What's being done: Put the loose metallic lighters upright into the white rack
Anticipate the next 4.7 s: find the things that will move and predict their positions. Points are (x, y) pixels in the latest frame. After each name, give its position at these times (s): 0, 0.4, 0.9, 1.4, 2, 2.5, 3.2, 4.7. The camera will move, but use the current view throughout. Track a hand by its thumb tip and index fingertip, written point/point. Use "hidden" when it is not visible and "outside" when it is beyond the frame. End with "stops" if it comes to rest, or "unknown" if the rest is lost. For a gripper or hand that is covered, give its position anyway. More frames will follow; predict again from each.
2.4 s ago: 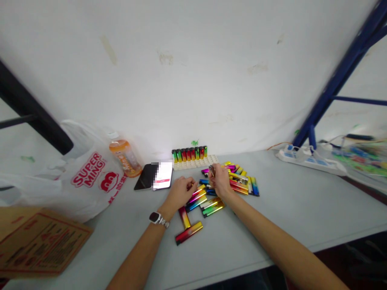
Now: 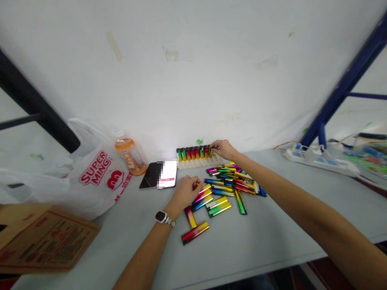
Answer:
green and gold metallic lighter: hidden hidden hidden (228, 167) (221, 154) (222, 168) (222, 174) (216, 167)
right hand: (213, 150)/(209, 149) (212, 150)/(210, 148) (214, 156)/(210, 145) (226, 171)/(222, 167) (216, 156)/(216, 159) (213, 165)/(217, 175) (214, 172)/(218, 181) (212, 168)/(210, 168)

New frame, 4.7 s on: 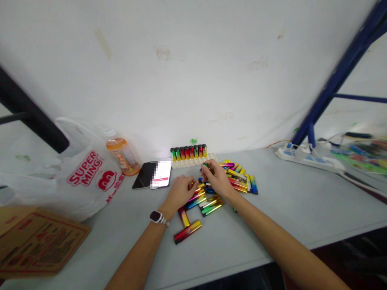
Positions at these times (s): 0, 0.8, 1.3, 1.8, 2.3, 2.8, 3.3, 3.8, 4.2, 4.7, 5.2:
green and gold metallic lighter: (207, 166) (208, 150) stops
pink and gold metallic lighter: hidden hidden hidden hidden (222, 163) (213, 154) (215, 164) (217, 167) (220, 169) stops
right hand: (203, 167)/(202, 167) (211, 148)/(209, 147) (212, 150)/(207, 143) (215, 158)/(209, 150) (227, 167)/(224, 164) (213, 156)/(209, 154) (210, 165)/(208, 165) (216, 159)/(214, 165) (215, 167)/(216, 173) stops

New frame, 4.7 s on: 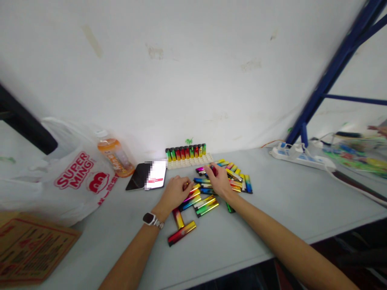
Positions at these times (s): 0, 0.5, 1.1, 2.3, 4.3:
pink and gold metallic lighter: (213, 170) (214, 170) (213, 158) (204, 151) (204, 150)
right hand: (206, 167)/(210, 175) (209, 168)/(210, 174) (208, 160)/(209, 159) (206, 151)/(203, 146) unknown

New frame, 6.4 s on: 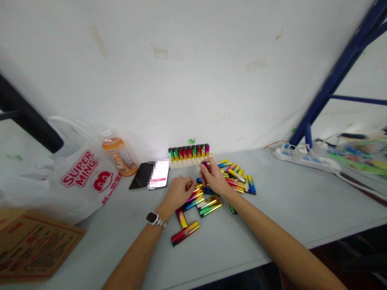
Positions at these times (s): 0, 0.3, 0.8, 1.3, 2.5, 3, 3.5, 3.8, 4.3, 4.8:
magenta and gold metallic lighter: (207, 165) (212, 159) (213, 149) stops
dark red and gold metallic lighter: hidden hidden hidden hidden (217, 163) (206, 158) (214, 169) stops
right hand: (201, 166)/(200, 166) (214, 157)/(213, 156) (216, 147)/(212, 146) (216, 146)/(209, 147) (218, 164)/(216, 162) (210, 151)/(207, 155) (207, 166)/(212, 177) stops

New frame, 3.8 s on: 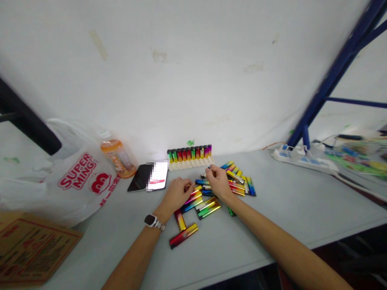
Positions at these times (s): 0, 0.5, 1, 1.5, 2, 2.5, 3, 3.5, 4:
dark red and gold metallic lighter: (212, 172) (211, 171) (212, 172) (211, 170) (207, 165) (213, 152) stops
left hand: (195, 184)/(192, 191) (195, 184)/(191, 192) (195, 184)/(192, 192) (195, 184)/(192, 191) (195, 184)/(191, 192) (195, 184)/(191, 192) (195, 184)/(191, 192) (195, 184)/(192, 192) (206, 181)/(202, 187)
right hand: (206, 170)/(212, 178) (204, 170)/(211, 180) (205, 169)/(211, 179) (207, 171)/(211, 179) (203, 168)/(205, 168) (214, 151)/(213, 149) (212, 149)/(210, 149) (216, 158)/(211, 146) (227, 169)/(223, 165)

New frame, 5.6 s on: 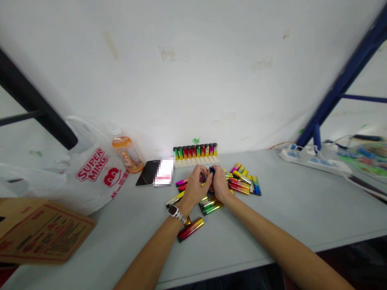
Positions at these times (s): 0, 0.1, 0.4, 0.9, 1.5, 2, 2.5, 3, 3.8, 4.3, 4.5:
blue and gold metallic lighter: (212, 171) (212, 171) (213, 171) (205, 171) (201, 176) (198, 175) (192, 178) (182, 159) (171, 159) stops
left hand: (211, 174)/(207, 175) (211, 174)/(207, 175) (211, 174)/(208, 174) (202, 165)/(203, 165) (208, 172)/(204, 183) (207, 169)/(202, 181) (182, 164)/(197, 182) (179, 178)/(182, 179) (174, 185)/(179, 184) (171, 184)/(177, 180) (172, 184)/(178, 179)
right hand: (210, 166)/(206, 174) (209, 167)/(204, 174) (215, 163)/(209, 171) (211, 162)/(203, 173) (209, 164)/(208, 180) (207, 168)/(206, 179) (194, 182)/(190, 176) (184, 157)/(185, 156) (173, 158)/(172, 152) (186, 182)/(183, 180) (189, 184)/(187, 181)

